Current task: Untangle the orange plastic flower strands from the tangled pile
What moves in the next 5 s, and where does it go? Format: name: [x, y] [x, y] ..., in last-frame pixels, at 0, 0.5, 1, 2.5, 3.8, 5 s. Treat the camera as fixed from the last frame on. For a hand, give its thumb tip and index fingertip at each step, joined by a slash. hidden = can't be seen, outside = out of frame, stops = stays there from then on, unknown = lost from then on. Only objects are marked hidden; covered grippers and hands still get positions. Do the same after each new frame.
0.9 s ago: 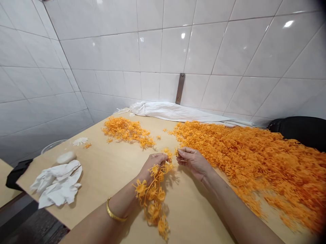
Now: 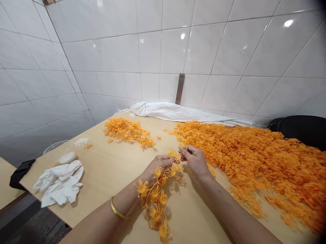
orange plastic flower strand: [157, 195] [156, 196] [154, 200] [156, 199] [153, 199] [164, 198]
left hand: [178, 159]/[179, 163] [177, 163]/[178, 170] [180, 166]/[177, 174] [179, 165]/[175, 174] [179, 172]/[177, 174] [174, 161]/[170, 162]
right hand: [179, 146]/[182, 155] [186, 142]/[183, 143] [175, 152]/[178, 161] [180, 157]/[179, 160] [177, 167]/[177, 167] [172, 160]/[172, 161]

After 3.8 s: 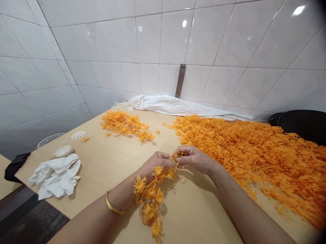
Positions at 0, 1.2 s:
orange plastic flower strand: [152, 192] [163, 191]
left hand: [179, 166]/[177, 168] [174, 155]/[169, 156]
right hand: [176, 161]/[176, 161] [172, 154]/[171, 155]

